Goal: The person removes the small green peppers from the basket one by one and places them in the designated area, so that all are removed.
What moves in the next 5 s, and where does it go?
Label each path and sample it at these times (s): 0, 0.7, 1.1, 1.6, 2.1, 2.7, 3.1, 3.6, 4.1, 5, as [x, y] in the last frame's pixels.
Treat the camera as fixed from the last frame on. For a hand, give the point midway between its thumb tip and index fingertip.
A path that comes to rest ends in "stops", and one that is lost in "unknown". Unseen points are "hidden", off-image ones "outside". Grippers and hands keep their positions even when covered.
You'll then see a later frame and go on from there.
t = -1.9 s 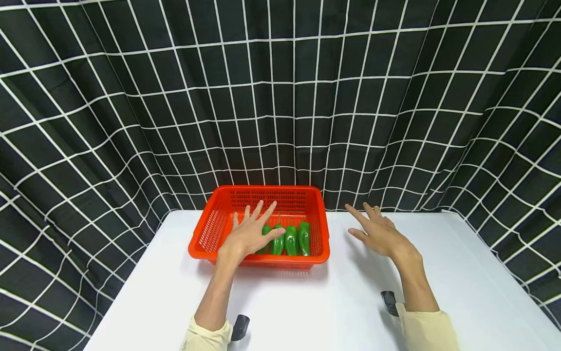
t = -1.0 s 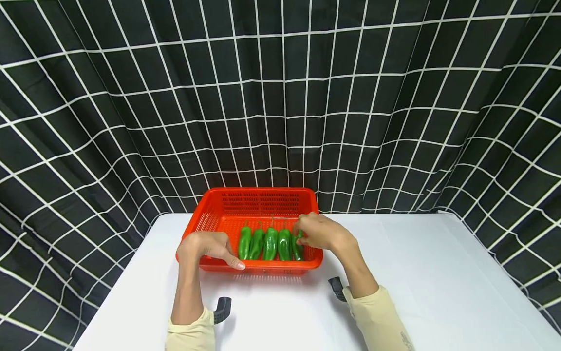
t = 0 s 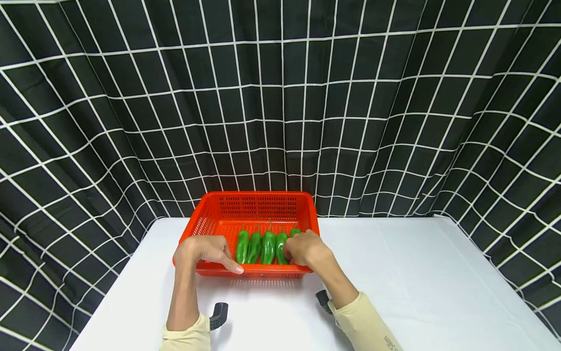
green pepper: [296, 244] [296, 243] [297, 242] [297, 239] [297, 235] [321, 213] [338, 221] [341, 234] [335, 249] [330, 253]
right hand: [298, 265] [298, 264] [297, 254] [303, 243] [311, 238] [333, 223] [348, 223] [350, 232] [333, 245] [330, 253]

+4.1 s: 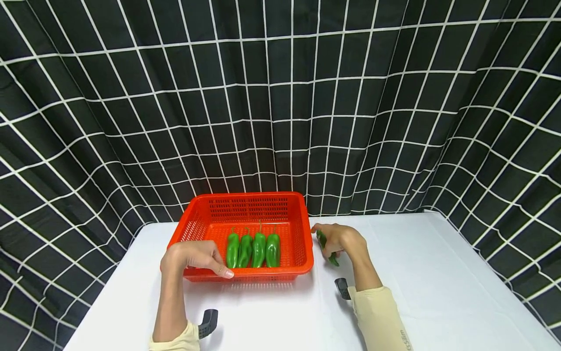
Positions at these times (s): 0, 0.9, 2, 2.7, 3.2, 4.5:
right hand: [325, 245] [322, 252] [323, 250] [320, 232] [301, 227] [274, 266]

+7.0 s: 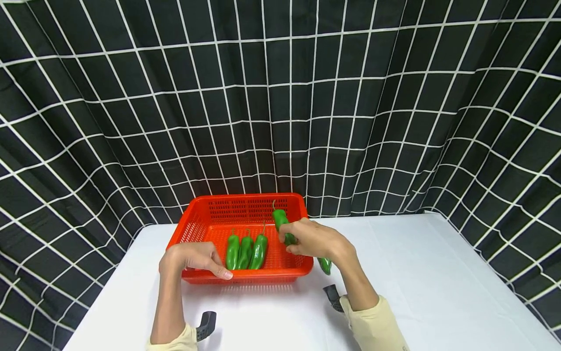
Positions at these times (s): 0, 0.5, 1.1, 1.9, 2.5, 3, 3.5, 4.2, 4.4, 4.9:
green pepper: [284, 227] [308, 225] [344, 243] [337, 250] stops
right hand: [292, 250] [315, 248] [348, 249] [346, 259] [345, 258] [342, 256] [351, 261] [343, 247] stops

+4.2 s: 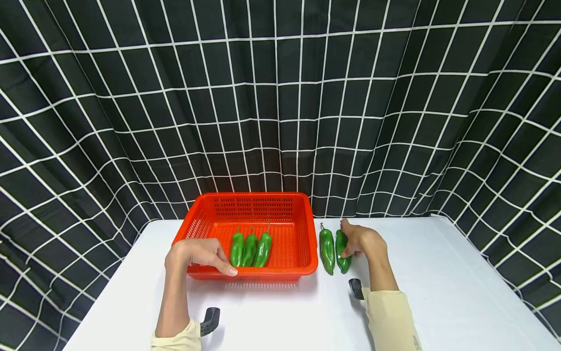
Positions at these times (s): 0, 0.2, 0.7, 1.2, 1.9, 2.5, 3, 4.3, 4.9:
right hand: [348, 247] [347, 249] [348, 245] [347, 245] [344, 239] [298, 221] [268, 248] [268, 264] [273, 260]

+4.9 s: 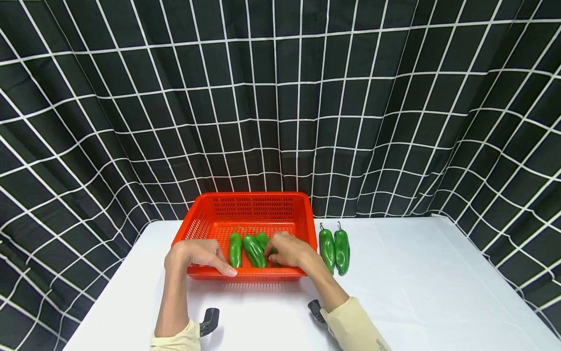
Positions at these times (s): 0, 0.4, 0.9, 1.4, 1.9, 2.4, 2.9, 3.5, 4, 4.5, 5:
green pepper: [266, 247] [268, 245] [272, 245] [273, 237] [285, 227] [304, 219] [338, 208] [367, 216] [366, 242] [361, 250] [357, 250]
left hand: [228, 272] [228, 272] [228, 272] [229, 270] [229, 271] [228, 272] [230, 272] [229, 273] [232, 276] [239, 274] [233, 275]
right hand: [273, 260] [274, 253] [275, 249] [283, 236] [302, 229] [320, 219] [355, 206] [378, 220] [374, 241] [368, 249] [366, 250]

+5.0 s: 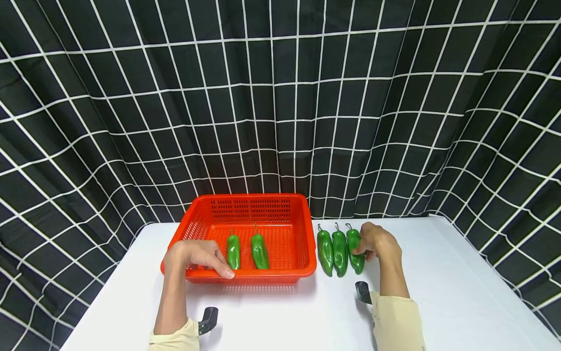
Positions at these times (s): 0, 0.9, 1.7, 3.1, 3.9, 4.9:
green pepper: [259, 252] [259, 252] [259, 252] [264, 251] [267, 245] [297, 215]
right hand: [364, 251] [364, 249] [309, 211] [267, 268] [274, 258] [297, 228]

